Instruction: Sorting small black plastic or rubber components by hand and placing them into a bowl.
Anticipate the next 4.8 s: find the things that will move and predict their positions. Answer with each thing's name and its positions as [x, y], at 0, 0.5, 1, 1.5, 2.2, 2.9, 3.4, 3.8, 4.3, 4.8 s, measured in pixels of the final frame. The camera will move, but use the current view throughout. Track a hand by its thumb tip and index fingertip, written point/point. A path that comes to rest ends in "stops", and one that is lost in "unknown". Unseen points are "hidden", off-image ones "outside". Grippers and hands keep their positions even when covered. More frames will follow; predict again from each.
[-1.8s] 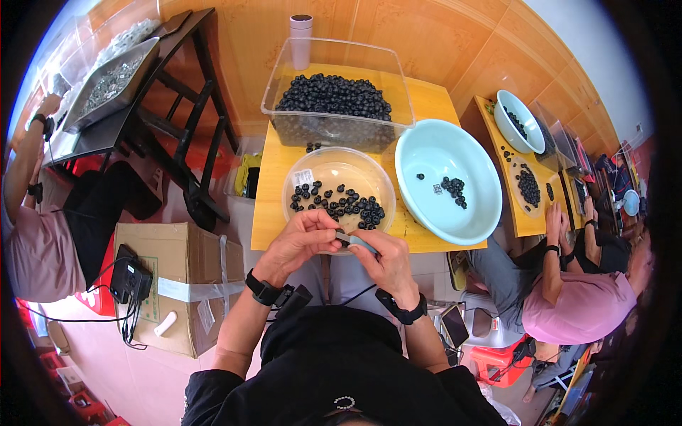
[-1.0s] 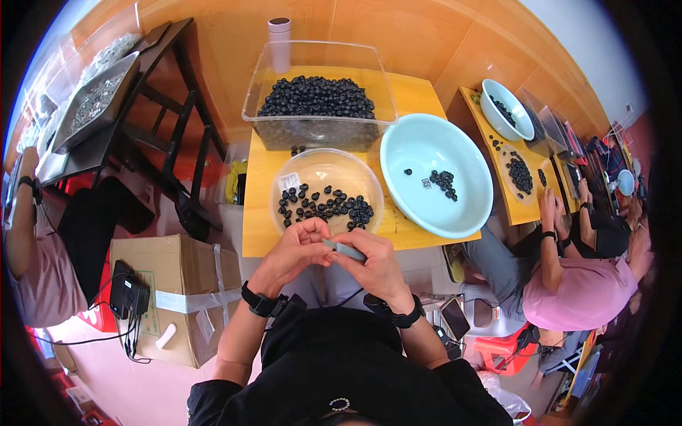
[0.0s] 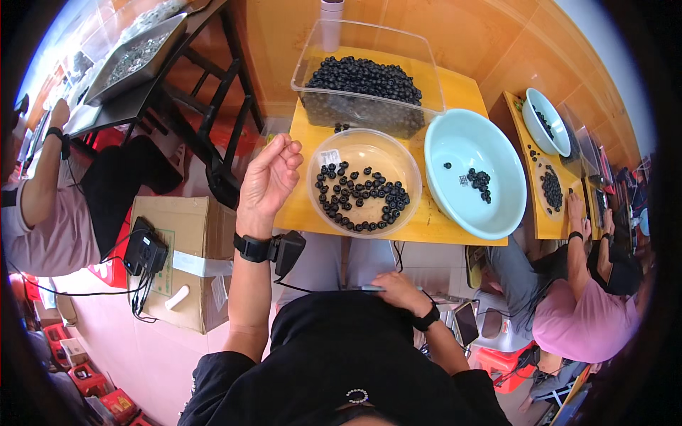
blue-handled knife: [372, 288] [382, 271] [330, 265] [366, 264] [399, 250] [403, 233] [390, 236] [391, 233] [411, 229] [397, 241]
small black component: hidden hidden hidden hidden [351, 199] [372, 222] [377, 223] [377, 222] [371, 225] [372, 247]
left hand: [277, 137]/[285, 139] [301, 140]/[312, 149] [337, 155]/[330, 158] [340, 200]/[338, 193] [351, 208]/[352, 195] [367, 225]/[371, 213] [368, 224]/[373, 214] [366, 221]/[369, 216] [363, 223]/[364, 215] [367, 249]/[368, 233]
right hand: [377, 294]/[374, 286] [367, 279]/[364, 261] [312, 275]/[313, 245] [349, 272]/[347, 252] [383, 250]/[378, 241] [396, 236]/[396, 222] [386, 242]/[390, 226] [386, 238]/[390, 224] [397, 229]/[400, 216] [371, 248]/[371, 238]

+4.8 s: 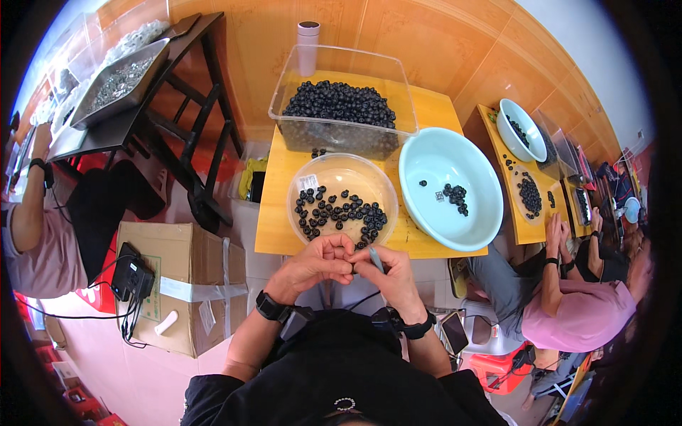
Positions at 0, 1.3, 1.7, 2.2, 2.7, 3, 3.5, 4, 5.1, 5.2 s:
blue-handled knife: [376, 260] [429, 246] [390, 254] [367, 251] [367, 250] [382, 228] [368, 258] [467, 216] [417, 249] [416, 249]
small black component: [353, 267] [437, 180] stops
small black component: hidden hidden [350, 233] [351, 240] [351, 240] [350, 256] [352, 253] hidden hidden hidden
left hand: [348, 270]/[348, 255] [346, 245]/[344, 237] [346, 237]/[349, 226] [344, 243]/[347, 233] [344, 242]/[345, 235] [342, 255]/[342, 247] [348, 253]/[350, 241] [327, 232]/[330, 225] [350, 241]/[351, 237] [351, 236]/[352, 229]
right hand: [352, 269]/[351, 259] [420, 245]/[425, 237] [383, 258]/[385, 247] [362, 256]/[364, 245] [362, 254]/[366, 244] [380, 230]/[382, 227] [356, 264]/[357, 244] [454, 214]/[466, 199] [412, 250]/[414, 243] [412, 250]/[414, 243]

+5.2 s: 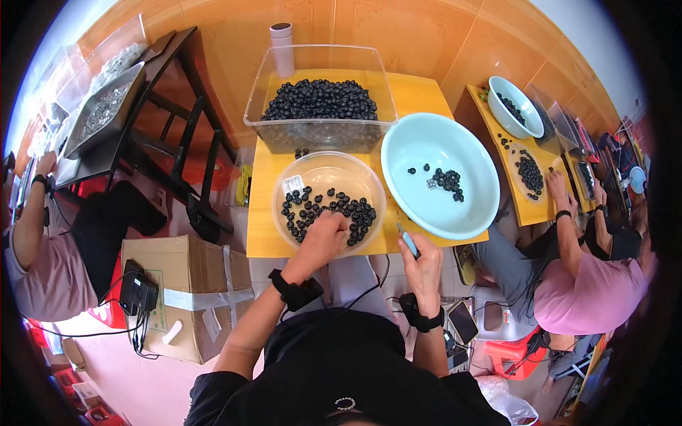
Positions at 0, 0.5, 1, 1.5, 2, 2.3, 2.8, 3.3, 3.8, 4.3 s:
blue-handled knife: [408, 242] [367, 248] [352, 248] [350, 248] [351, 247] [386, 231] [359, 251] [444, 216] [408, 242] [401, 243]
small black component: hidden [334, 231] [340, 234] [341, 237] [337, 237] [333, 246] [344, 248] [405, 227] [457, 206] [457, 206]
left hand: [342, 233]/[342, 227] [326, 233]/[329, 222] [326, 238]/[332, 227] [327, 239]/[329, 229] [323, 239]/[325, 232] [321, 249]/[321, 242] [331, 246]/[331, 238] [337, 235]/[337, 231] [353, 240]/[352, 235] [342, 234]/[344, 225]
right hand: [404, 243]/[405, 235] [358, 251]/[361, 238] [348, 254]/[352, 241] [346, 253]/[350, 241] [345, 251]/[349, 238] [379, 231]/[382, 225] [348, 255]/[349, 237] [435, 216]/[443, 201] [401, 240]/[403, 233] [395, 244]/[397, 238]

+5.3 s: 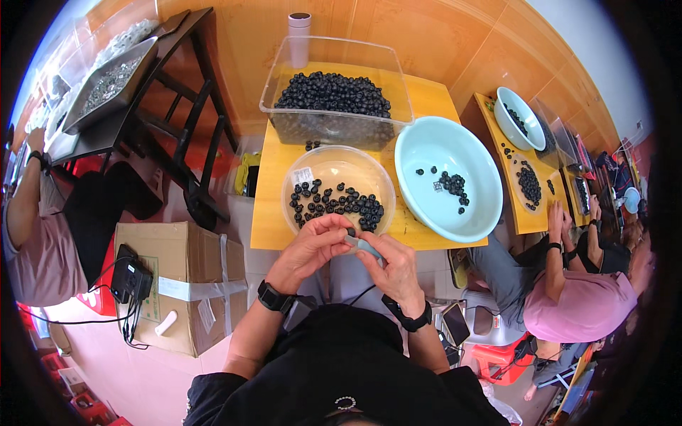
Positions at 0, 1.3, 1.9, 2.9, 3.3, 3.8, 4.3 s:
blue-handled knife: [364, 247] [386, 230] [392, 233] [412, 232] [395, 237] [359, 243] [359, 243]
small black component: hidden hidden hidden [340, 241] [343, 230] stops
left hand: [341, 231]/[348, 223] [335, 240]/[336, 233] [335, 230]/[335, 228] [335, 243]/[336, 234] [341, 233]/[340, 226] [333, 226]/[338, 219] [333, 230]/[336, 222]
right hand: [358, 253]/[363, 237] [378, 233]/[382, 224] [381, 234]/[387, 221] [406, 232]/[408, 225] [388, 239]/[390, 231] [354, 246]/[357, 237] [355, 247]/[360, 239]

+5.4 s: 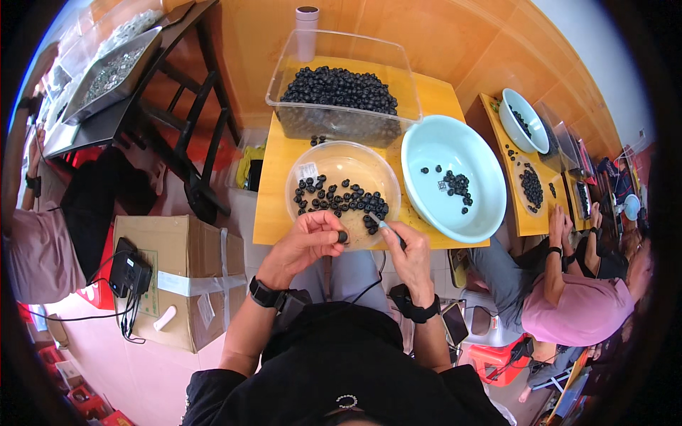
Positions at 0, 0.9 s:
blue-handled knife: [388, 229] [461, 211]
small black component: [342, 236] [447, 203]
left hand: [334, 235]/[335, 228] [328, 220]/[331, 215]
right hand: [382, 232]/[385, 229] [448, 210]/[459, 197]

